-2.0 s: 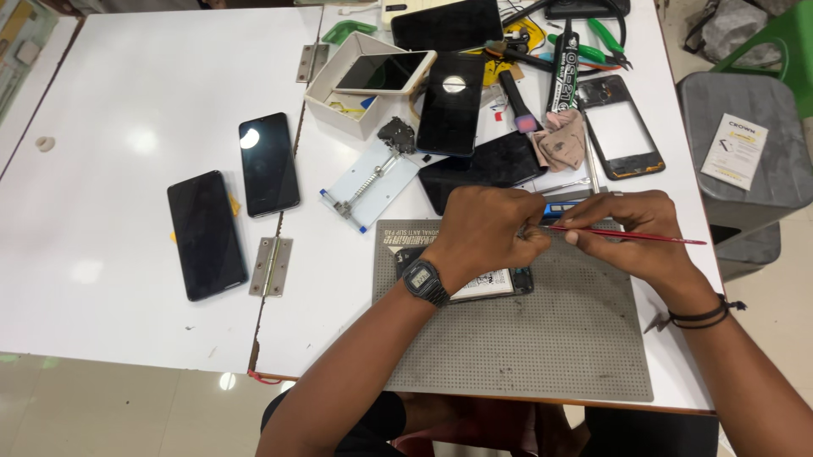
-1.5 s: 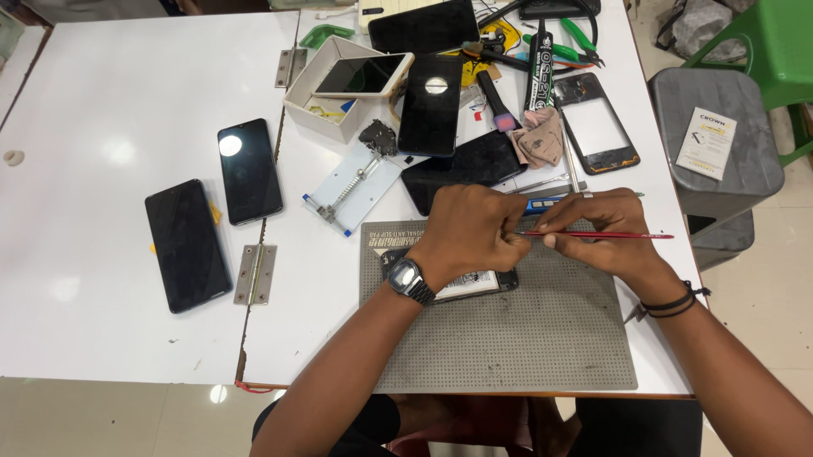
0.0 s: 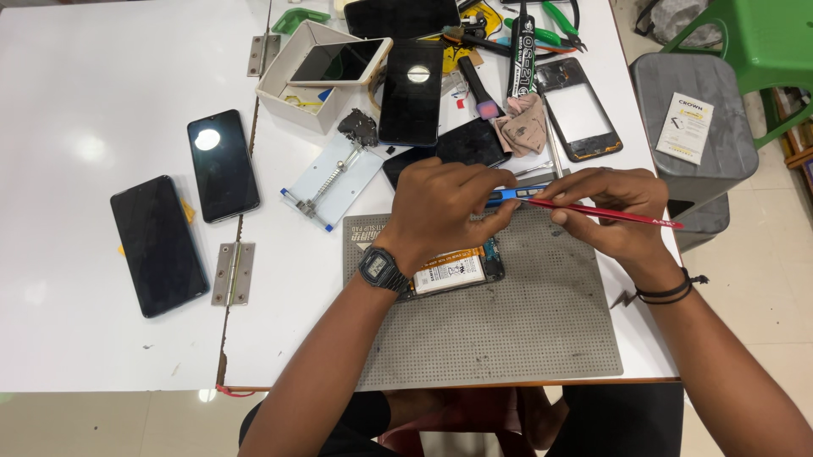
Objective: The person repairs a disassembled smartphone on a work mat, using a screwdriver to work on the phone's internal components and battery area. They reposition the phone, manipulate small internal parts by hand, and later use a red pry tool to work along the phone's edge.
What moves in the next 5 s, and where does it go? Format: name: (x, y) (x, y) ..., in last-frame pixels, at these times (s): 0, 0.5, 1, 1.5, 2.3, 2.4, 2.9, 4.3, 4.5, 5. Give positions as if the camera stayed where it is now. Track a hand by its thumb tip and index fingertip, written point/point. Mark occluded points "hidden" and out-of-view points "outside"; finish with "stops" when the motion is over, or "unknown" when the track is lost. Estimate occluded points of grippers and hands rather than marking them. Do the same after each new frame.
red tweezers: (602, 212) (602, 211) (602, 210) (588, 208) (576, 210) (576, 209) (571, 207) (560, 227) (596, 213) (578, 242)
left hand: (513, 202)/(507, 188) (514, 201)/(506, 197) (516, 201)/(505, 197) (499, 199)/(499, 200) (484, 193)/(484, 197) (483, 192)/(481, 195) (484, 201)/(480, 200) (461, 235)/(460, 228) (465, 238)/(461, 227) (467, 234)/(461, 221)
right hand: (555, 211)/(561, 201) (556, 209)/(562, 201) (557, 209)/(563, 201) (549, 211)/(552, 203) (535, 208)/(537, 203) (535, 206)/(537, 202) (531, 207)/(534, 203) (519, 236)/(533, 230) (545, 207)/(547, 198) (538, 244)/(530, 235)

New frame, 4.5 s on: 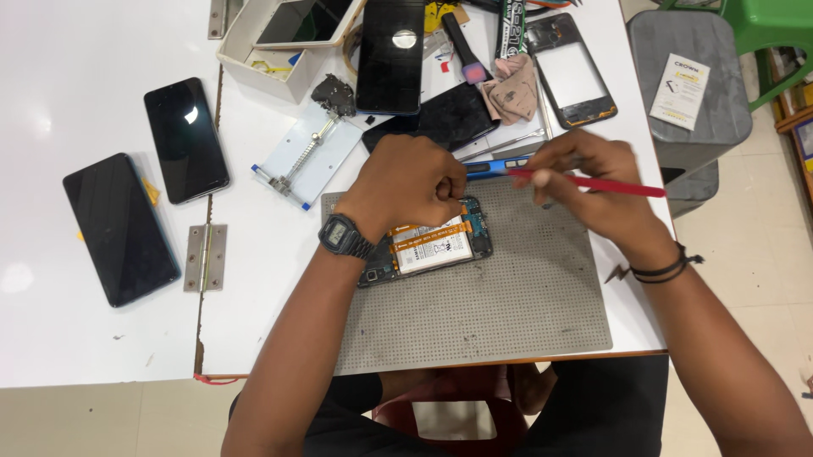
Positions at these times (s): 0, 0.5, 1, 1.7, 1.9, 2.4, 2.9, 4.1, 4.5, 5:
red tweezers: (587, 182) (568, 212) (556, 194) (552, 196) (553, 197) (555, 198) (554, 194) hidden (556, 205) (567, 211)
left hand: (451, 211)/(447, 200) (453, 207)/(447, 193) (458, 194)/(448, 185) (460, 196)/(446, 183) (460, 194)/(446, 183) (461, 195)/(445, 185) (464, 194)/(447, 185) (465, 194)/(448, 185) (464, 198)/(450, 185) (469, 223)/(452, 189)
right hand: (534, 176)/(537, 167) (527, 216)/(519, 206) (512, 208)/(514, 194) (506, 208)/(507, 199) (508, 207)/(507, 199) (506, 208)/(510, 201) (512, 205)/(513, 194) (511, 200)/(513, 184) (515, 208)/(514, 193) (518, 217)/(519, 199)

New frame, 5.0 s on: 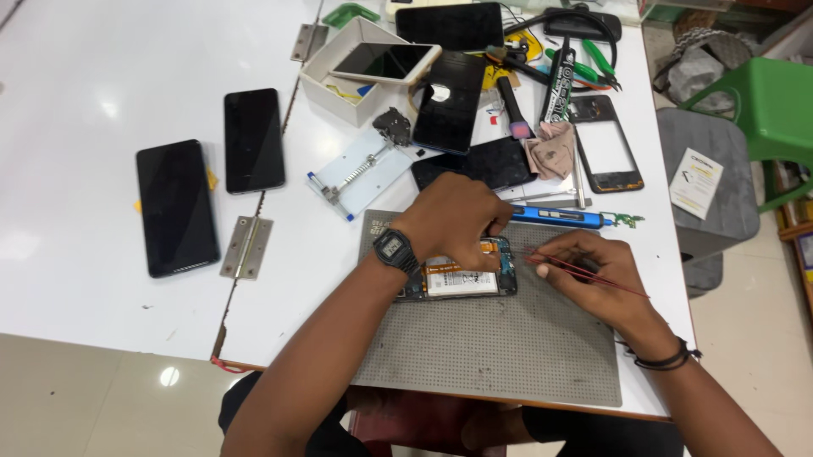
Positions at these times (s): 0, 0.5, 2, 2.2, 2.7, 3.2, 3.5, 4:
red tweezers: (587, 273) (581, 272) (575, 246) (577, 247) (574, 248) (578, 252) (576, 255) (583, 256)
left hand: (494, 267)/(482, 233) (497, 266)/(484, 233) (508, 277)/(486, 224) stops
right hand: (539, 271)/(541, 254) (538, 269)/(539, 258) (537, 236)/(536, 232) (538, 236)/(538, 231) (534, 236)/(534, 230) (537, 241)/(537, 233) (543, 254)/(541, 241) (549, 257)/(546, 246)

